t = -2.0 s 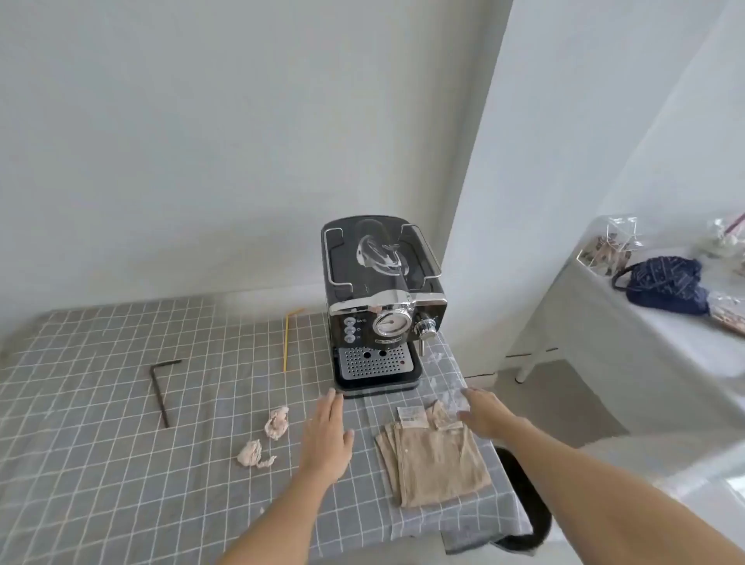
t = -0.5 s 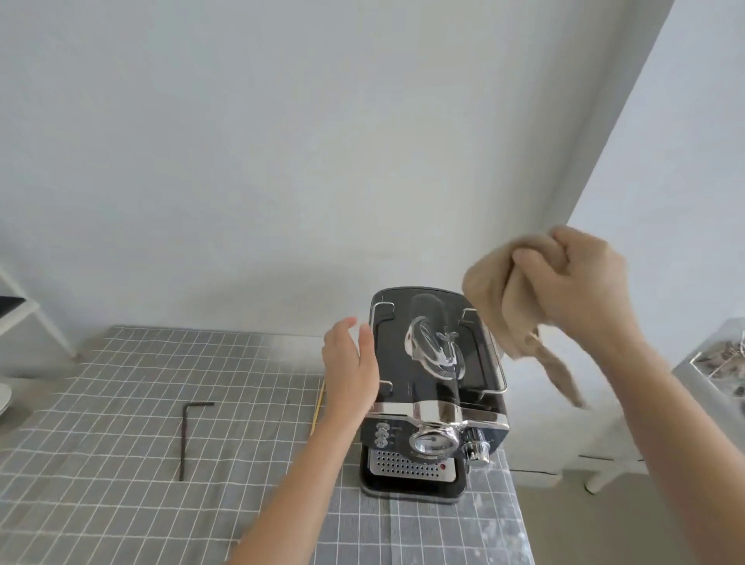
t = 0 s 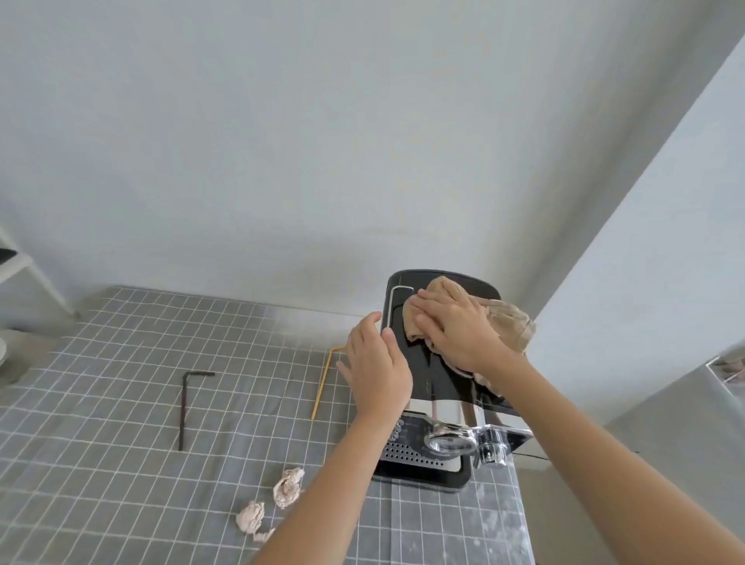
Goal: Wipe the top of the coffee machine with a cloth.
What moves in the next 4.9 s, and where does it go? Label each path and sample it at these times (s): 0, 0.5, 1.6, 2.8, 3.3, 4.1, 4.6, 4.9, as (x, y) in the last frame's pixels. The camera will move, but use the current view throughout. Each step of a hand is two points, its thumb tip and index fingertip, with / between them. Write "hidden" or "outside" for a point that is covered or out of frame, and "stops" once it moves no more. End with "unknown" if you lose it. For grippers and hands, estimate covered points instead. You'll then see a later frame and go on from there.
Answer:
beige cloth: (477, 320) (484, 333) (476, 348) (460, 377) (445, 327) (485, 351) (484, 398) (457, 332)
left hand: (383, 330)/(381, 315) (382, 331)/(379, 316) (381, 331)/(379, 315) (380, 331)/(382, 319) (383, 328)/(396, 321) stops
right hand: (419, 312)/(411, 295) (421, 342)/(419, 337) (466, 340)/(446, 330) (473, 341)/(451, 338) (447, 320)/(460, 295) (487, 319)/(478, 314) (481, 358)/(473, 359) (426, 300)/(433, 302)

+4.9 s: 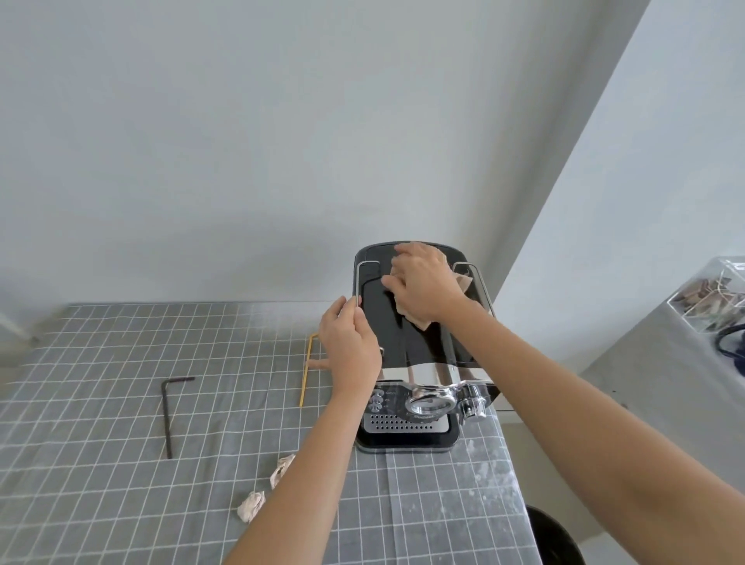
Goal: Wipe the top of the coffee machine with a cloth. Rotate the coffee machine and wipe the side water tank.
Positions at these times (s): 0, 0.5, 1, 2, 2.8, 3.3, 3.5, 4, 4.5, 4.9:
beige cloth: (426, 303) (446, 358) (432, 306) (412, 313) (438, 338) (475, 499) (479, 539) (501, 528) stops
black and chrome coffee machine: (417, 347) (417, 347) (417, 347) (417, 347) (417, 347) (417, 347) (417, 347) (418, 351) (398, 339) (404, 356)
left hand: (351, 310)/(360, 297) (351, 310)/(361, 296) (352, 312)/(360, 298) (350, 313)/(360, 301) (351, 311)/(361, 298) (351, 309)/(368, 302) (353, 307)/(369, 301) (355, 282)/(362, 294) (377, 220)/(376, 251) (408, 228)/(399, 260)
right hand: (391, 276)/(400, 277) (413, 323)/(406, 310) (405, 271)/(407, 285) (418, 273)/(433, 272) (399, 311)/(391, 313) (466, 462)/(452, 444) (478, 506)/(462, 508) (510, 310)/(495, 318) (477, 332)/(470, 351) (420, 387)/(407, 390)

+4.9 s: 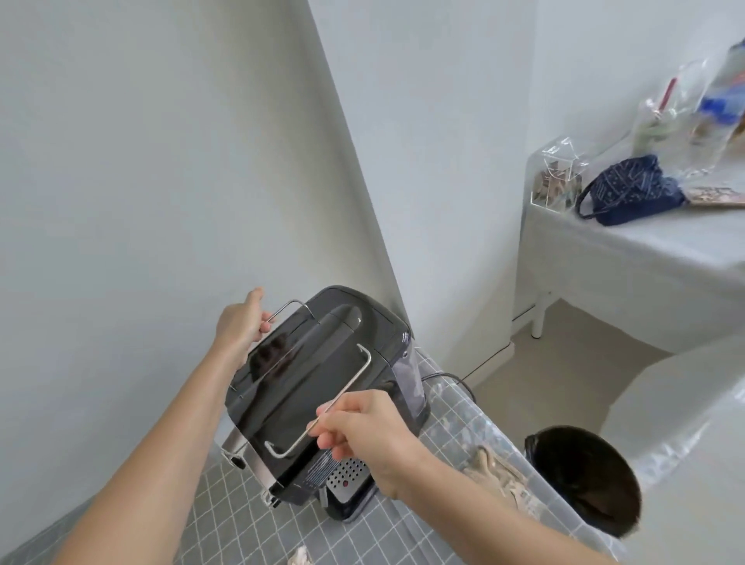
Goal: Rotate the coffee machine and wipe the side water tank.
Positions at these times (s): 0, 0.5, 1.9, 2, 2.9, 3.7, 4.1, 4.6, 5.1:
beige cloth: (498, 480) (498, 480) (450, 362) (447, 372) (487, 456) (459, 416) (455, 419) (450, 444) (467, 464)
black and chrome coffee machine: (324, 398) (331, 398) (335, 384) stops
left hand: (260, 290)/(273, 319) (278, 294)/(286, 324) (395, 339)/(405, 316) (395, 338)/(404, 315) stops
right hand: (326, 427)/(320, 436) (336, 438)/(329, 435) (427, 337)/(417, 317) (427, 343)/(409, 325) (426, 441)/(435, 400) (424, 354)/(412, 332) (426, 347)/(431, 331) (425, 406)/(429, 391) (453, 456)/(453, 468)

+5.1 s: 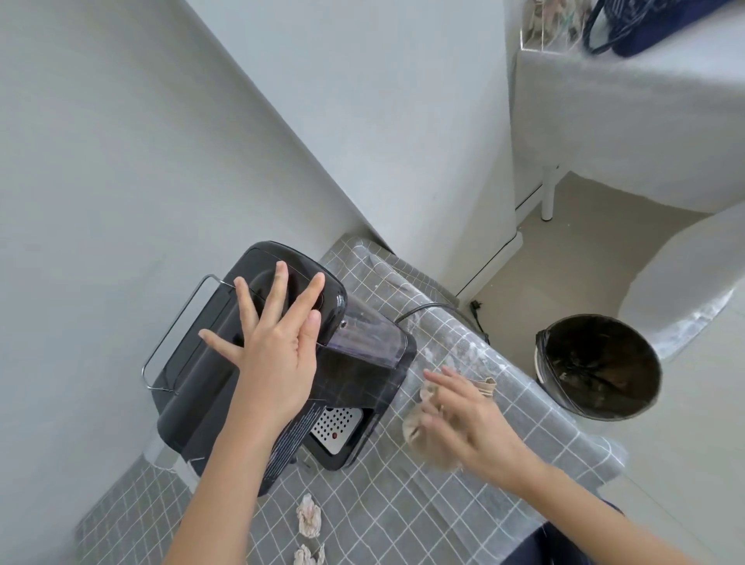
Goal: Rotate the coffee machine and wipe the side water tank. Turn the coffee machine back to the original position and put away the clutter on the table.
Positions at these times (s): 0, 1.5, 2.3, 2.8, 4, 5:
beige cloth: (440, 422) (424, 345) (459, 383) (452, 372) (437, 382) (441, 397)
left hand: (312, 306)/(324, 271) (331, 312)/(323, 269) (331, 310)/(323, 268) (331, 311)/(325, 270) (279, 297)/(293, 276) (143, 356)/(161, 355)
right hand: (424, 415)/(426, 425) (431, 390)/(426, 398) (417, 358)/(414, 331) (414, 370)/(406, 349) (418, 422)/(409, 422) (250, 323)/(242, 351)

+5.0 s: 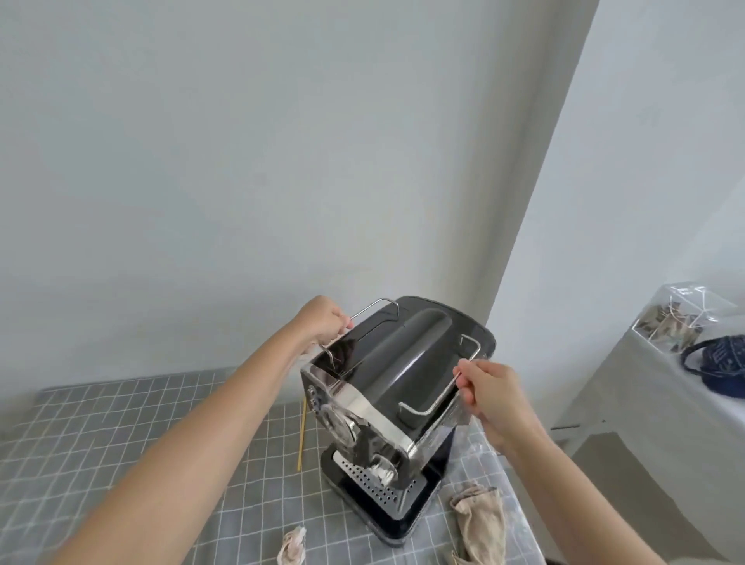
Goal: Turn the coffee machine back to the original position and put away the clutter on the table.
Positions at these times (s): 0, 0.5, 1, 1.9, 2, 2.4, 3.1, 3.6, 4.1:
black and chrome coffee machine: (393, 408) (398, 384) (400, 391) (400, 384) stops
dark brown bent straw: (156, 484) (156, 484) (156, 484) (156, 484) (147, 496) (173, 479) (241, 530) (464, 533) outside
yellow bent straw: (303, 431) (303, 431) (303, 431) (303, 431) (302, 422) (293, 427) (292, 496) (530, 530) outside
crumpled tissue: (292, 546) (292, 546) (292, 546) (292, 546) (292, 546) (292, 546) (290, 557) outside outside
left hand: (338, 324)/(349, 333) (333, 351)/(337, 354) (343, 361)/(340, 363) (159, 505)/(140, 535) (154, 512)/(143, 532) (170, 514)/(175, 532) outside outside outside
right hand: (463, 366)/(455, 379) (451, 319)/(448, 329) (454, 324)/(458, 341) (284, 445)/(294, 457) (292, 435)/(308, 443) (298, 457)/(305, 458) (294, 550)/(290, 552) outside outside

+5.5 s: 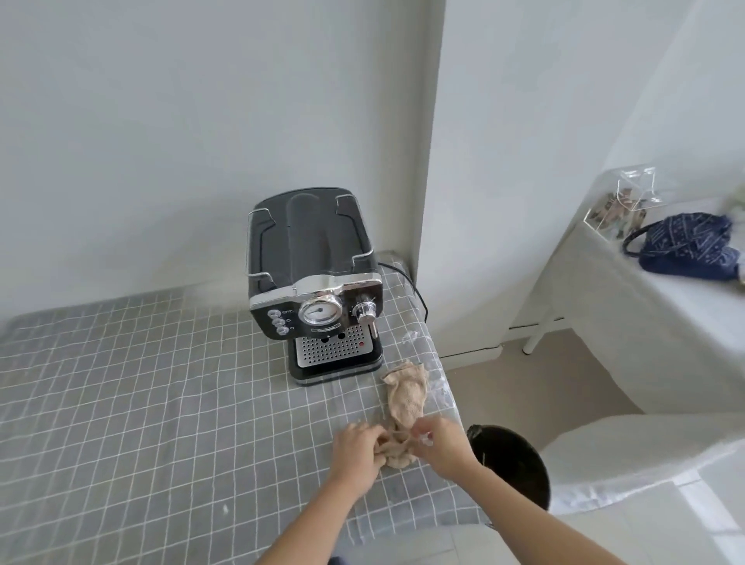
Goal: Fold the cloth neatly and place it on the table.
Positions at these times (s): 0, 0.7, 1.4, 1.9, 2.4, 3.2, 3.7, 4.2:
beige cloth: (403, 417) (310, 425) (308, 363) (322, 462) (339, 454) (341, 456) (291, 460) (296, 468)
left hand: (389, 451)/(389, 434) (280, 405)/(293, 367) (184, 353)/(188, 357) (229, 560)/(236, 543) (258, 451)/(258, 441) (385, 405)/(391, 398) (247, 424)/(267, 422) (316, 425)/(317, 405)
right hand: (410, 448)/(408, 444) (334, 374)/(342, 380) (394, 308)/(391, 308) (424, 488)/(412, 485) (400, 403)/(399, 398) (412, 451)/(421, 451) (270, 506)/(260, 493) (326, 484)/(331, 488)

